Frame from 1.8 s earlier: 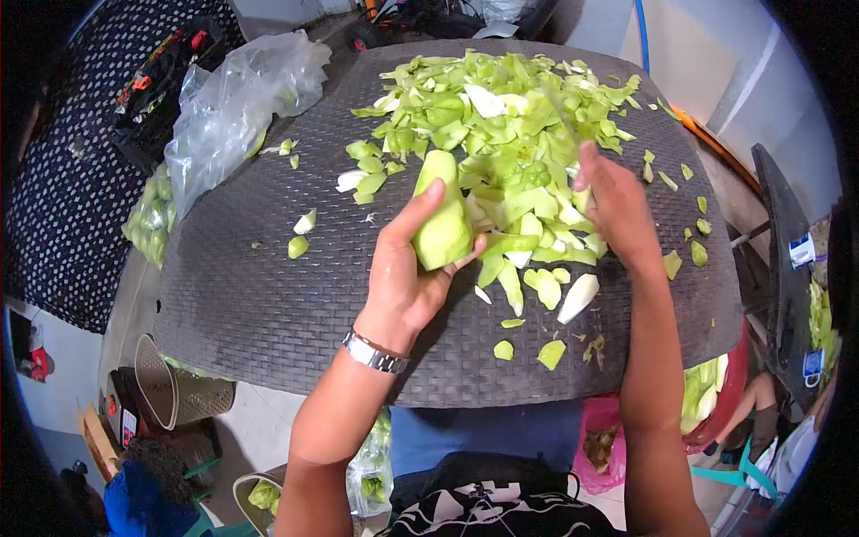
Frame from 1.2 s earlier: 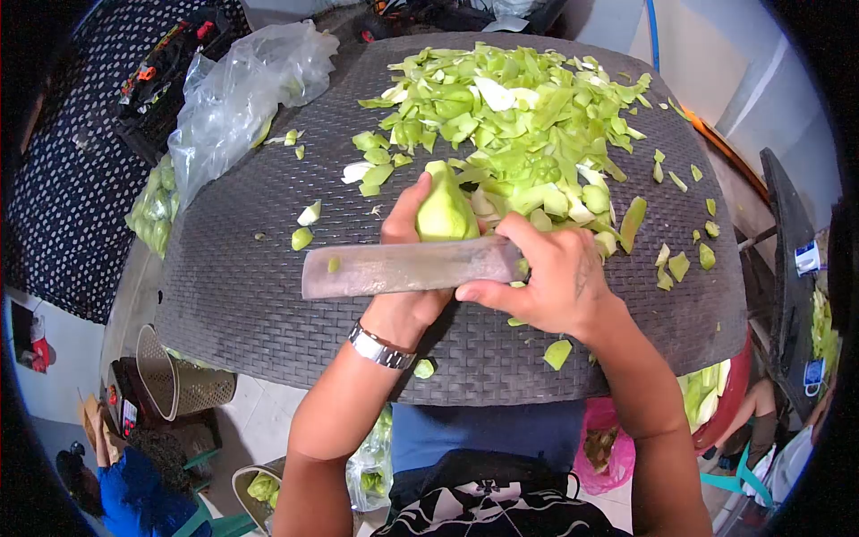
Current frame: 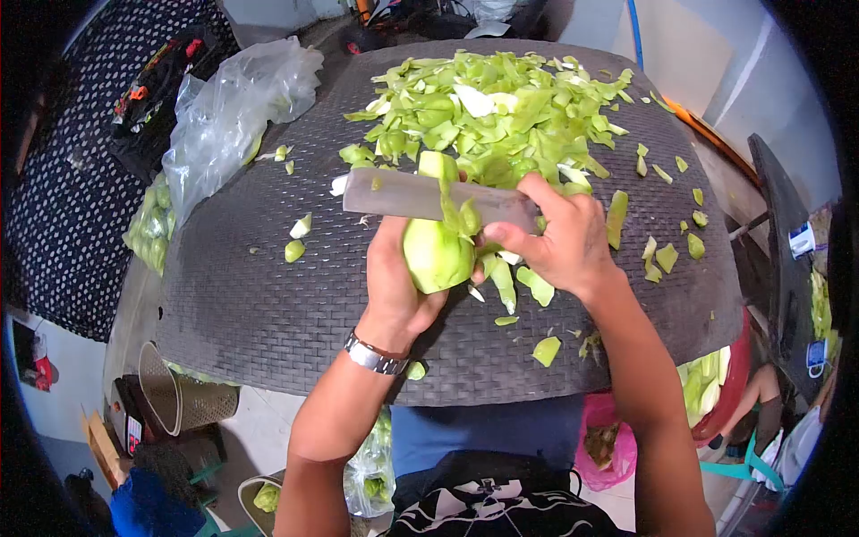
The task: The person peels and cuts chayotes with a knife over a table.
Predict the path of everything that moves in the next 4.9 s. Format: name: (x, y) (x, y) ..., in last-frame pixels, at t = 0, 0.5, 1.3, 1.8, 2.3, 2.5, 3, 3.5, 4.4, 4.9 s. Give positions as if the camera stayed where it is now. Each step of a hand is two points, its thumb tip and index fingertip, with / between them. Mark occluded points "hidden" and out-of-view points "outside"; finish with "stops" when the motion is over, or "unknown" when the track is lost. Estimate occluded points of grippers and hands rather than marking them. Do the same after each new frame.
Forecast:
wide-bladed knife with black handle: (459, 201) (505, 151) (421, 266) (434, 248) (427, 260) (448, 233) (530, 138) (440, 239) (417, 278) (439, 229)
peeled green chayote: (438, 234) (459, 250) (427, 217) (427, 210) (439, 211) (441, 216) (393, 208) (439, 215) (429, 217) (413, 206)
left hand: (394, 185)/(454, 177) (430, 197)/(489, 208) (395, 184)/(440, 186) (384, 181)/(433, 177) (398, 187)/(455, 184) (389, 185)/(452, 188) (353, 176)/(407, 168) (405, 186)/(456, 185) (398, 186)/(444, 191) (377, 187)/(425, 180)
right hand: (478, 241)/(527, 210) (524, 179)/(563, 180) (451, 288)/(491, 242) (455, 275)/(505, 226) (453, 287)/(501, 236) (472, 257)/(517, 213) (550, 173)/(585, 176) (472, 262)/(513, 222) (438, 304)/(486, 245) (464, 262)/(509, 219)

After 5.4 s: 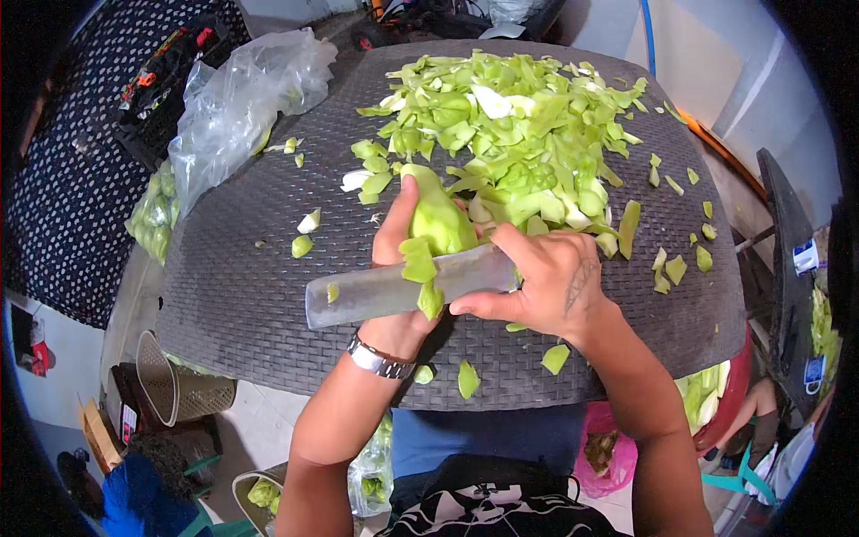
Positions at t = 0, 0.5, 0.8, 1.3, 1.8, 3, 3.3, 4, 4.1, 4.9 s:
wide-bladed knife with black handle: (435, 282) (469, 209) (433, 286) (430, 301) (442, 274) (463, 234) (437, 273) (491, 221) (501, 214) (442, 278)
left hand: (402, 178)/(453, 198) (381, 178)/(429, 177) (394, 175)/(448, 193) (412, 175)/(456, 184) (409, 177)/(455, 178) (411, 186)/(462, 183) (408, 180)/(467, 177) (410, 175)/(480, 187) (417, 176)/(482, 192) (408, 181)/(458, 187)
right hand: (454, 311)/(505, 250) (494, 243)/(534, 220) (456, 310)/(499, 249) (453, 326)/(492, 252) (469, 299)/(515, 241) (486, 260)/(531, 219) (468, 295)/(512, 242) (521, 244)/(563, 203) (531, 231)/(572, 196) (465, 307)/(509, 241)

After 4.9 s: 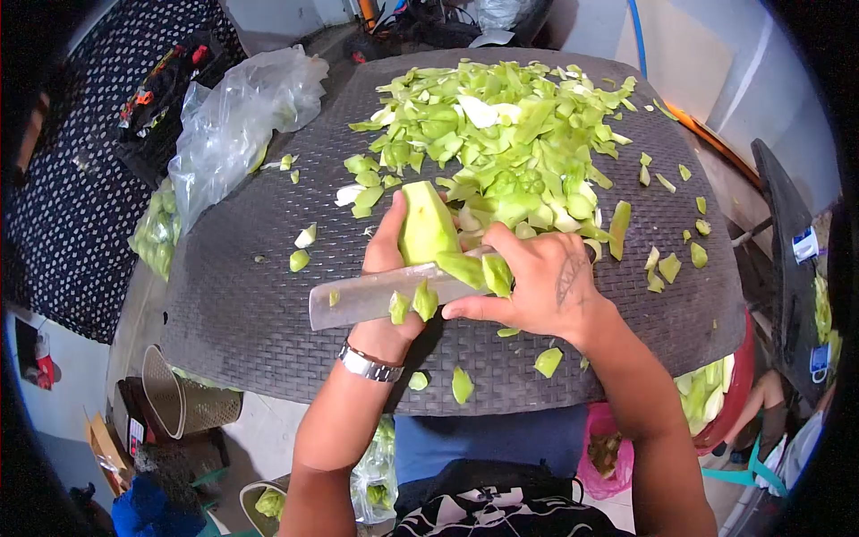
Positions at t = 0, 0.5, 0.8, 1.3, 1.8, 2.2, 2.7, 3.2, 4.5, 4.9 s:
wide-bladed knife with black handle: (429, 287) (535, 145) (683, 123) (559, 236) (469, 355) (464, 402) (475, 414) (476, 396) (499, 357) (502, 351)
peeled green chayote: (428, 228) (426, 238) (422, 232) (441, 268) (470, 325) (472, 347) (476, 375) (470, 375) (478, 344) (480, 345)
left hand: (393, 195)/(441, 198) (399, 187)/(439, 201) (386, 188)/(437, 209) (412, 206)/(453, 219) (430, 271)/(459, 260) (440, 293)/(457, 282) (416, 312)/(450, 304) (516, 398)/(480, 328) (493, 375)/(470, 295) (486, 379)/(468, 298)
right hand: (452, 315)/(494, 249) (557, 182)/(594, 186) (702, 160)/(634, 166) (592, 269)/(566, 282) (507, 416)/(505, 361) (493, 444)/(506, 366) (503, 448)/(500, 370) (505, 429)/(491, 371) (528, 372)/(527, 348) (526, 368)/(524, 335)

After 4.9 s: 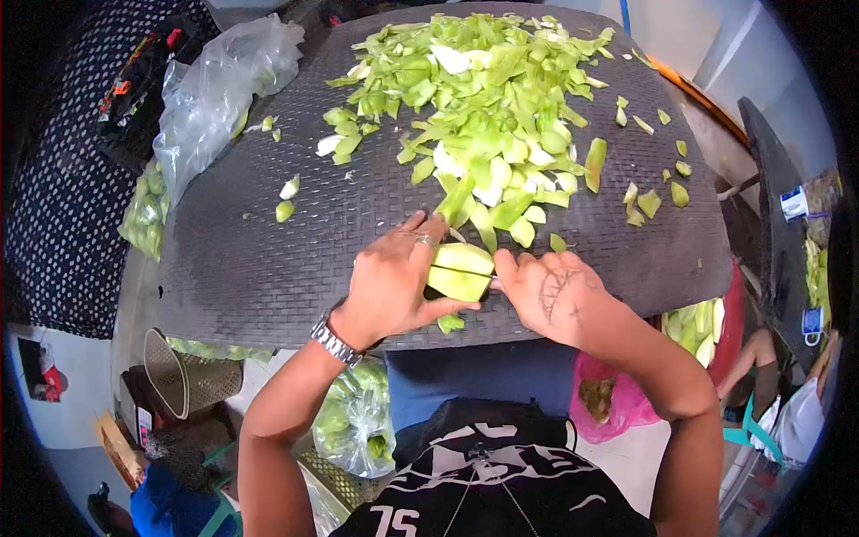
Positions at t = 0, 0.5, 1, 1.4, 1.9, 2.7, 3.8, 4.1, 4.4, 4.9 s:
wide-bladed knife with black handle: (481, 275) (482, 239) (528, 192) (601, 219) (626, 206) (624, 212) (624, 212) (624, 212) (624, 212) (629, 201)
peeled green chayote: (459, 271) (436, 222) (342, 196) (465, 200) (412, 166) (337, 149) (351, 151) (365, 164) (425, 212) (388, 196)
peeled chayote half: hidden (466, 220) (466, 220) (482, 204) (426, 176) (339, 145) (360, 147) (376, 160) (446, 224) (457, 218)
pile of green chayote peels: (478, 102) (478, 102) (478, 102) (478, 102) (478, 102) (441, 75) (465, 62) (429, 74) (445, 68) (445, 68)
left hand: (468, 307)/(444, 225) (431, 246)/(457, 197) (361, 195)/(338, 142) (471, 213)/(479, 164) (413, 188)/(405, 148) (352, 162)/(332, 125) (364, 166)/(348, 120) (371, 184)/(370, 137) (423, 236)/(445, 204) (348, 137)/(385, 157)
right hand: (508, 297)/(503, 264) (506, 254)/(526, 253) (548, 244)/(564, 240) (607, 248)/(624, 243) (621, 244)/(654, 225) (422, 170)/(426, 131) (383, 118)/(430, 83) (376, 89)/(406, 72) (533, 137)/(542, 113) (646, 244)/(658, 219)

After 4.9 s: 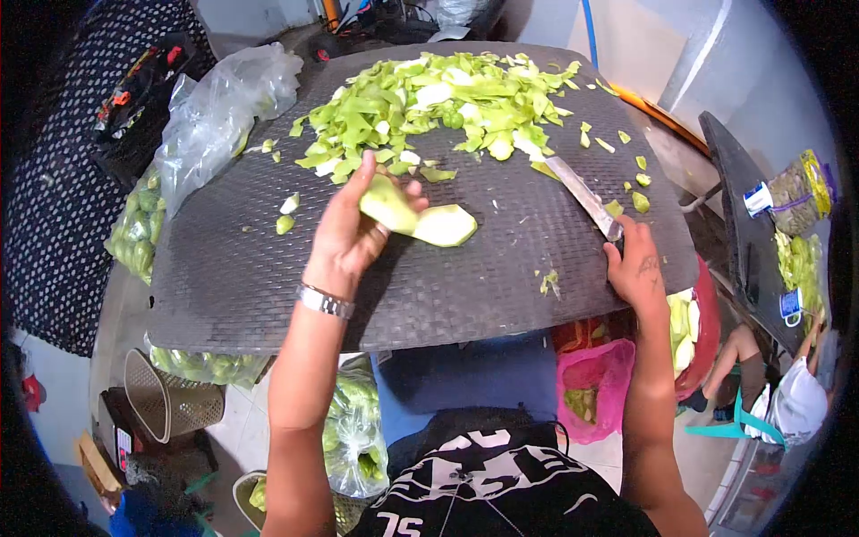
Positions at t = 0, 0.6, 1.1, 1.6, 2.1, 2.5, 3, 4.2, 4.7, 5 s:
wide-bladed knife with black handle: (593, 208) (552, 138) (434, 148) (407, 175) (479, 114) (491, 156) (520, 126) (493, 312) (490, 317) (468, 316)
peeled green chayote: (388, 204) (441, 172) (417, 173) (418, 154) (416, 163) (387, 146) (410, 146) (437, 232) (432, 229) (406, 230)
left hand: (356, 152)/(386, 171) (412, 161)/(430, 168) (401, 132)/(417, 129) (382, 130)/(399, 136) (383, 134)/(414, 136) (358, 119)/(403, 121) (382, 113)/(423, 112) (400, 199)/(429, 176) (396, 200)/(419, 175) (360, 205)/(396, 178)
right hand: (612, 244)/(621, 221) (548, 150)/(543, 151) (439, 172)/(471, 129) (417, 199)/(444, 140) (495, 126)/(495, 154) (493, 153)/(500, 145) (530, 146)/(530, 132) (501, 352)/(505, 286) (501, 354)/(495, 294) (513, 370)/(488, 326)

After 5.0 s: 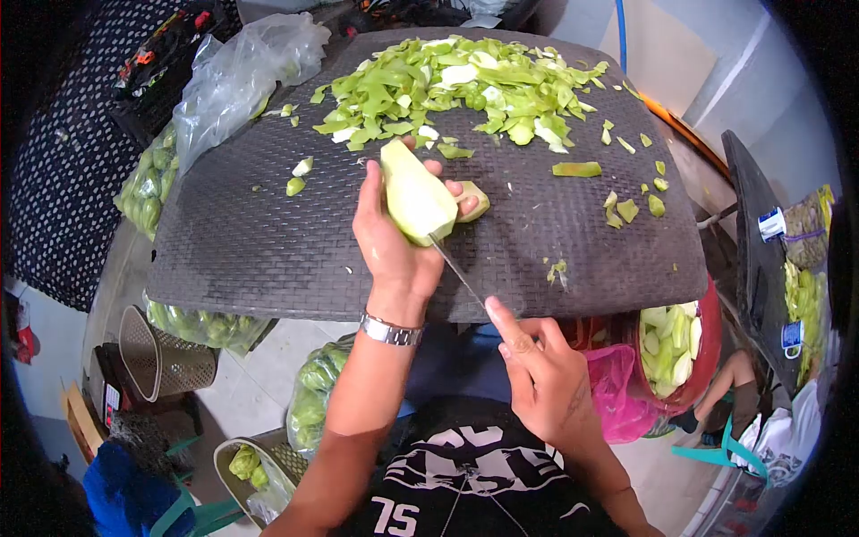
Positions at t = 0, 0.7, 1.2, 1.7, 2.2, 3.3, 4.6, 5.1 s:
wide-bladed knife with black handle: (471, 290) (468, 288) (460, 279) (456, 276) (485, 290) (498, 303) (557, 226) (557, 221)
peeled green chayote: (417, 196) (424, 207) (424, 222) (428, 230) (418, 205) (458, 225) (601, 347) hidden
left hand: (373, 165)/(413, 144) (375, 170)/(419, 165) (366, 200)/(416, 185) (374, 221)/(416, 188) (386, 205)/(424, 182) (419, 192)/(479, 190) (605, 363)/(607, 352) (529, 357)/(500, 382)
right hand: (512, 354)/(491, 302) (514, 358)/(486, 304) (509, 346)/(475, 294) (508, 344)/(479, 289) (510, 341)/(500, 270) (504, 337)/(503, 279) (553, 231)/(544, 205) (553, 231)/(547, 218)

